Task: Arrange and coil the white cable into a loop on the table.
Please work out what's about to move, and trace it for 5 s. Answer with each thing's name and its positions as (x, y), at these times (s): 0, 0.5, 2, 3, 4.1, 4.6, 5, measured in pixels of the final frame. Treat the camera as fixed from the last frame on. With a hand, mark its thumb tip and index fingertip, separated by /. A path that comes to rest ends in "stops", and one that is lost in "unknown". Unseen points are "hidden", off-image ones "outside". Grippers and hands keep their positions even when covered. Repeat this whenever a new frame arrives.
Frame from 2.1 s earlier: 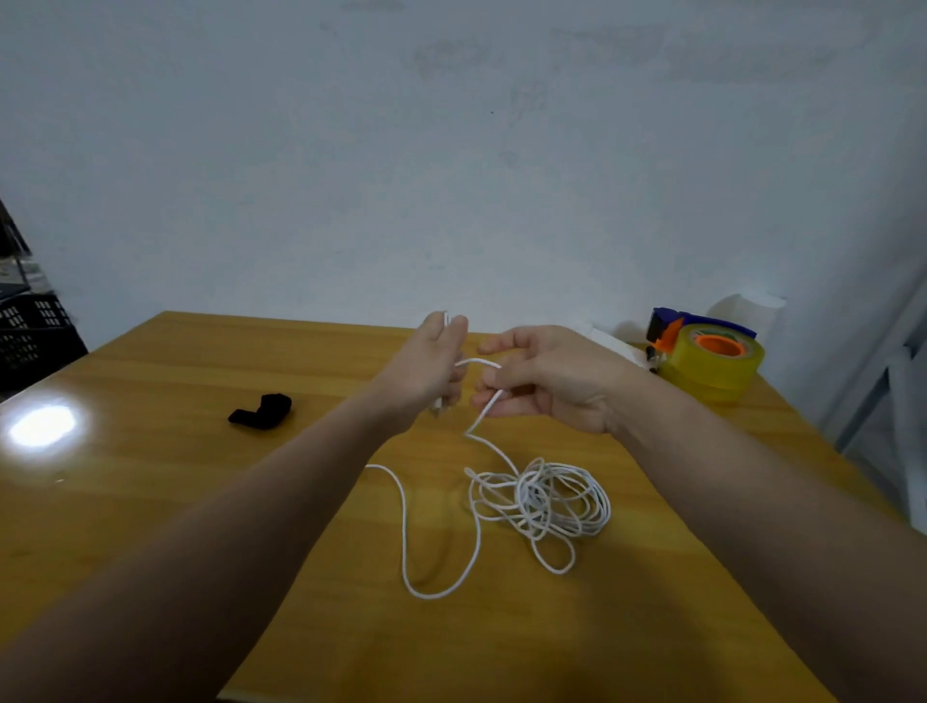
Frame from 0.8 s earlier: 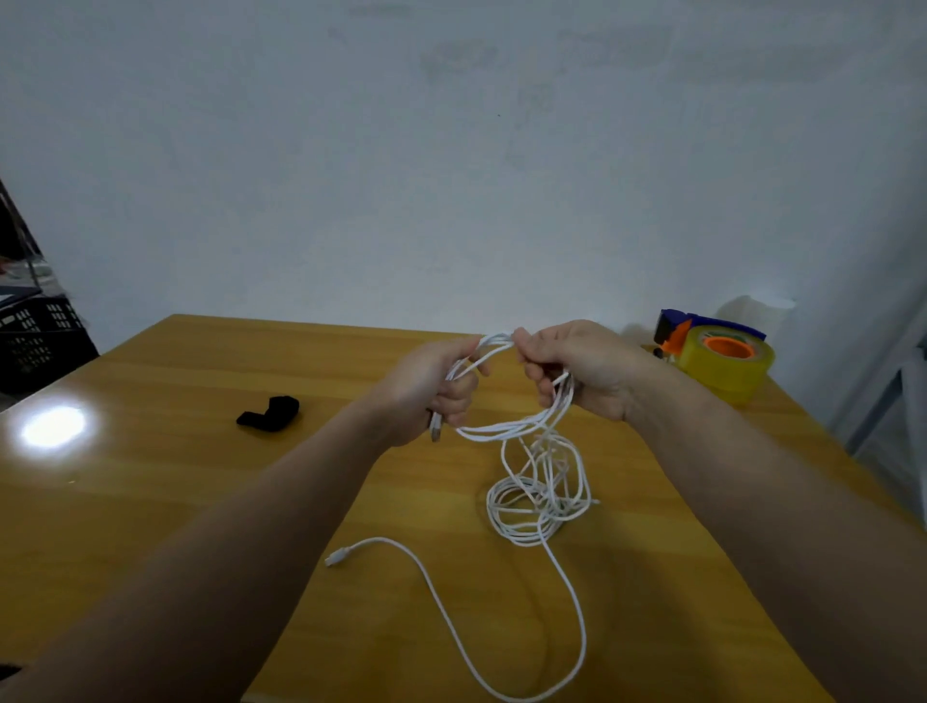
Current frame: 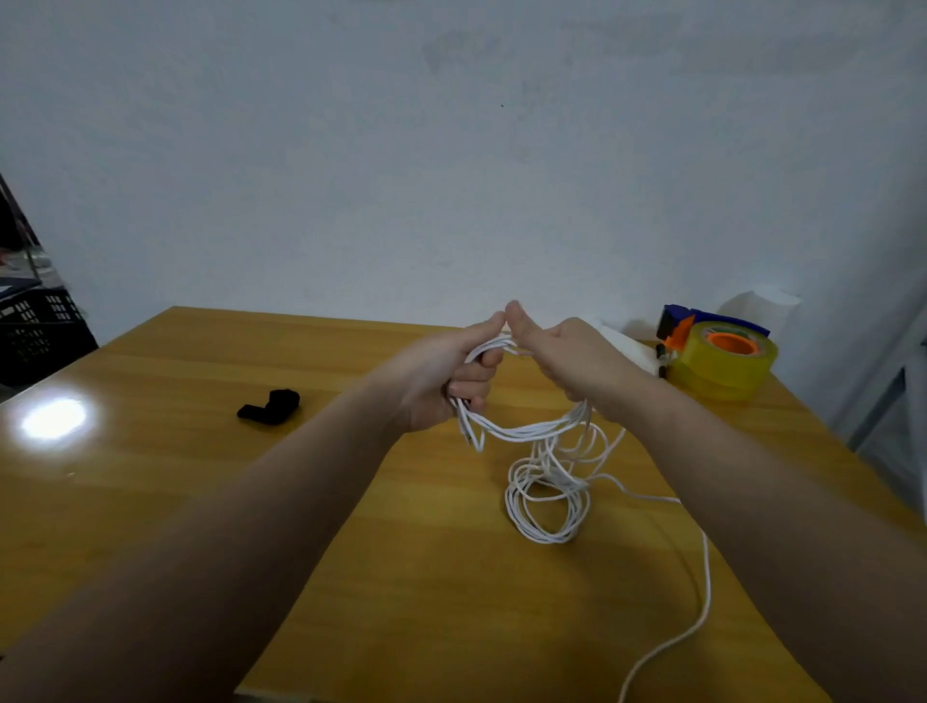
white cable: (543, 449) (530, 445) (489, 430) (553, 421) (527, 466) (525, 488) (488, 469)
left hand: (506, 310)/(494, 362) (486, 315)/(497, 368) (424, 271)/(415, 314) (388, 235)/(390, 275) (480, 289)/(486, 312) (509, 330)/(521, 355) (454, 319)/(461, 347)
right hand: (501, 300)/(557, 360) (531, 293)/(540, 333) (492, 332)/(512, 295) (575, 354)/(565, 365) (481, 386)/(497, 366) (459, 426)/(506, 360) (512, 418)/(513, 404)

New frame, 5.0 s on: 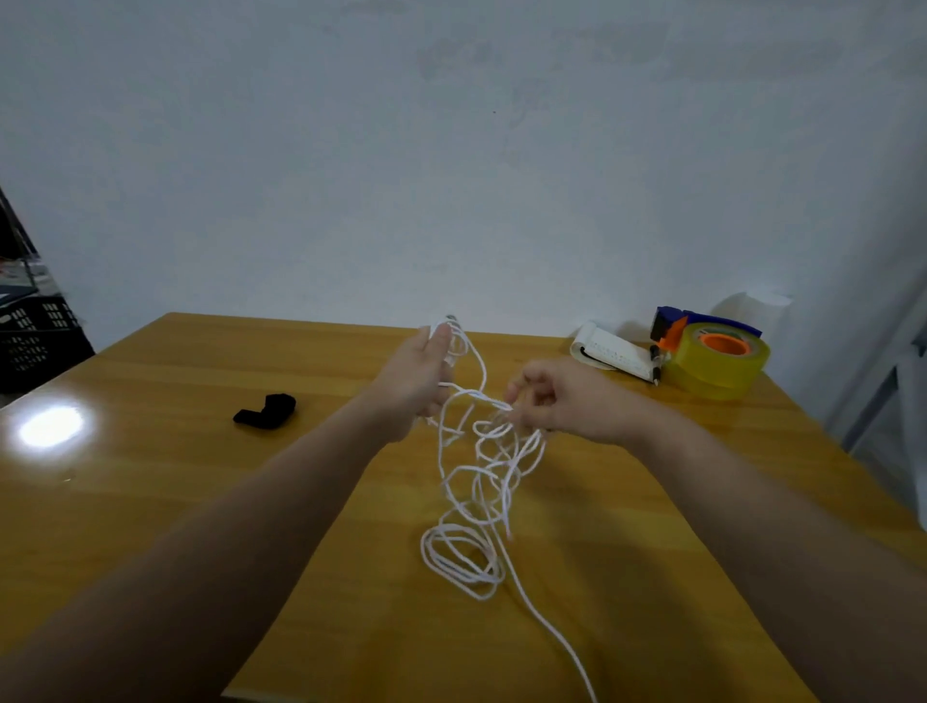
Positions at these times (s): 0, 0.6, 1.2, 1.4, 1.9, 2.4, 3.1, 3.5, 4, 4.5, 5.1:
white cable: (481, 471) (473, 460) (483, 402) (498, 379) (470, 457) (562, 453) (568, 427) (570, 420) (549, 403) (533, 392) (528, 393)
left hand: (446, 323)/(454, 350) (454, 304)/(453, 337) (363, 343)/(385, 363) (350, 301)/(366, 319) (424, 281)/(436, 308) (519, 311)/(485, 357) (504, 310)/(461, 341) (513, 326)/(498, 355) (499, 315)/(504, 340) (475, 289)/(481, 341) (423, 287)/(405, 328)
right hand: (504, 420)/(506, 406) (478, 360)/(481, 406) (580, 366)/(623, 376) (604, 439)/(606, 440) (468, 370)/(475, 389) (506, 341)/(494, 324) (544, 378)/(542, 357) (549, 344)/(555, 369) (592, 299)/(560, 321) (554, 312)/(538, 356) (540, 381)/(532, 380)

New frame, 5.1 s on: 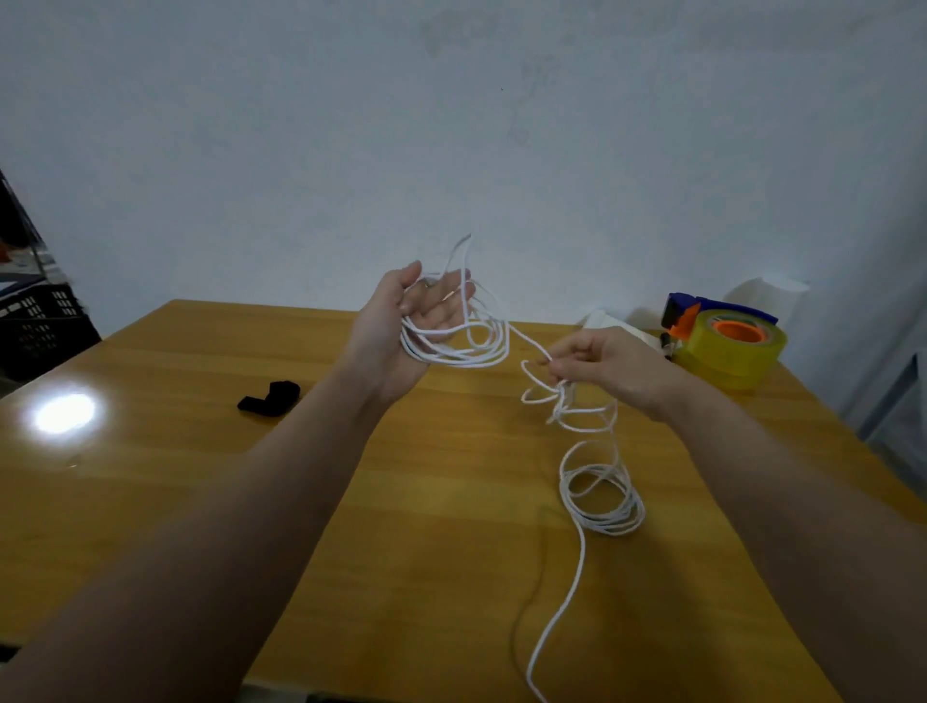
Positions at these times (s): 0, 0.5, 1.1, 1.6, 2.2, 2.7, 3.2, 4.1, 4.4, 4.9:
white cable: (536, 380) (522, 419) (524, 423) (502, 389) (510, 396) (514, 372) (550, 402) (515, 424) (517, 431) (503, 455)
left hand: (428, 270)/(409, 312) (496, 314)/(509, 326) (481, 268)/(469, 323) (417, 262)/(458, 242) (503, 346)/(477, 381) (447, 342)/(438, 364) (384, 316)/(398, 329) (416, 281)/(460, 288) (415, 265)/(450, 254) (461, 282)/(456, 297)
right hand: (548, 367)/(540, 367) (543, 290)/(529, 301) (493, 343)/(484, 347) (508, 416)/(508, 411) (508, 372)/(508, 360) (537, 339)/(553, 379) (593, 433)/(585, 417) (526, 377)/(530, 397) (545, 349)/(524, 350) (503, 401)/(452, 409)

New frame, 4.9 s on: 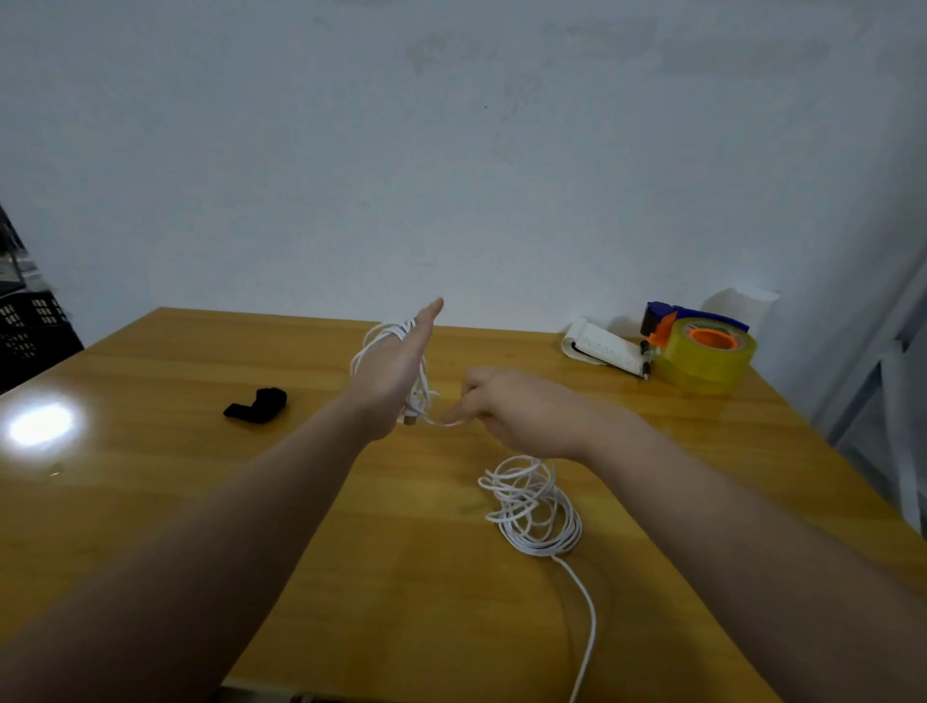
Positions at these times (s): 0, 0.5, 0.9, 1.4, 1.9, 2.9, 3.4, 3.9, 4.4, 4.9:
white cable: (485, 457) (511, 466) (521, 453) (522, 454) (518, 437) (502, 436) (515, 398) (530, 353) (465, 409) (528, 381)
left hand: (443, 290)/(440, 305) (481, 339)/(471, 376) (472, 316)/(462, 387) (490, 302)/(465, 379) (458, 339)/(431, 370) (444, 309)/(447, 321) (401, 286)/(396, 309) (377, 265)/(389, 266) (408, 255)/(413, 254) (323, 231)/(347, 243)
right hand: (485, 405)/(435, 413) (465, 382)/(488, 363) (494, 374)/(481, 381) (488, 396)/(493, 387) (498, 350)/(509, 364) (488, 360)/(489, 362) (520, 391)/(543, 373) (624, 386)/(615, 410) (470, 408)/(466, 395) (614, 444)/(615, 442)

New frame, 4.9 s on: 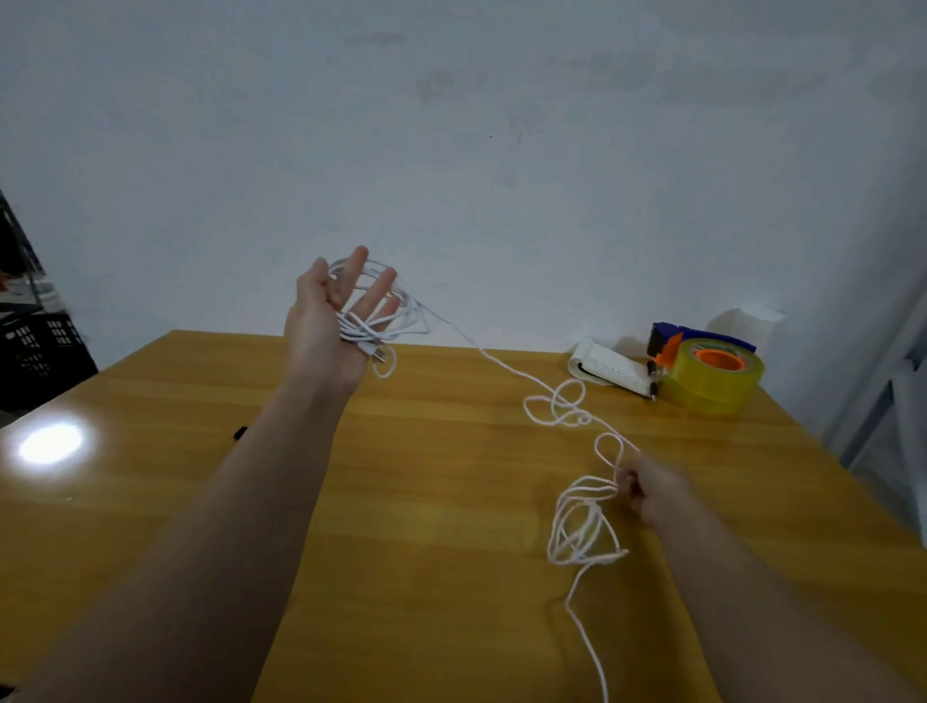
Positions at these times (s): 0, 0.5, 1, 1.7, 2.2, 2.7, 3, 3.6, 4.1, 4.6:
white cable: (536, 406) (489, 443) (516, 392) (493, 417) (526, 441) (546, 450) (556, 439) (537, 461) (525, 419) (531, 443)
left hand: (335, 263)/(359, 274) (438, 270)/(471, 272) (434, 264)/(494, 273) (462, 307)/(475, 340) (510, 327)/(500, 373) (511, 313)/(472, 356) (503, 327)/(489, 355) (500, 346)/(490, 404) (428, 330)/(402, 364) (440, 347)/(413, 386)
right hand: (623, 468)/(624, 466) (511, 332)/(460, 354) (565, 359)/(553, 394) (509, 405)/(501, 407) (528, 323)/(533, 330) (510, 394)/(534, 401) (548, 374)/(555, 386) (491, 344)/(507, 374) (523, 389)/(522, 384) (591, 310)/(566, 332)

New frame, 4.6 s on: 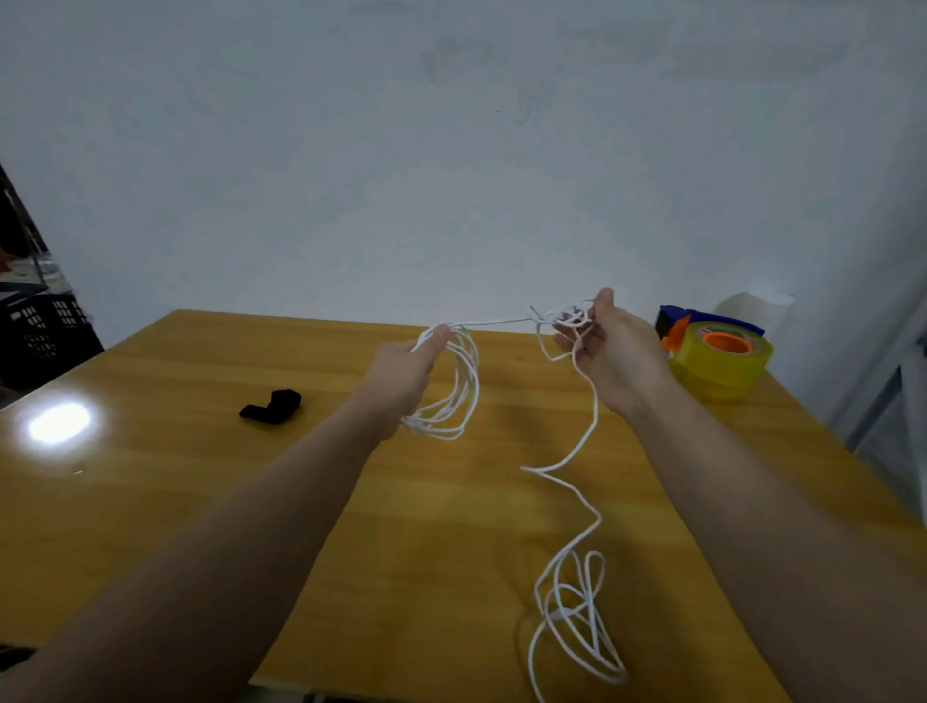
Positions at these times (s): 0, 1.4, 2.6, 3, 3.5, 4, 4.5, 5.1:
white cable: (536, 420) (519, 408) (544, 448) (552, 444) (540, 434) (475, 413) (471, 408) (515, 447)
left hand: (445, 324)/(419, 363) (469, 290)/(439, 328) (503, 311)/(513, 319) (528, 338)/(524, 371) (535, 339)/(503, 381) (452, 330)/(423, 372) (421, 311)/(390, 358) (466, 315)/(424, 363)
right hand: (600, 288)/(574, 309) (575, 304)/(574, 331) (485, 393)/(477, 399) (497, 354)/(527, 357) (549, 349)/(552, 328) (545, 352)/(554, 358) (571, 422)/(568, 442) (480, 396)/(487, 423)

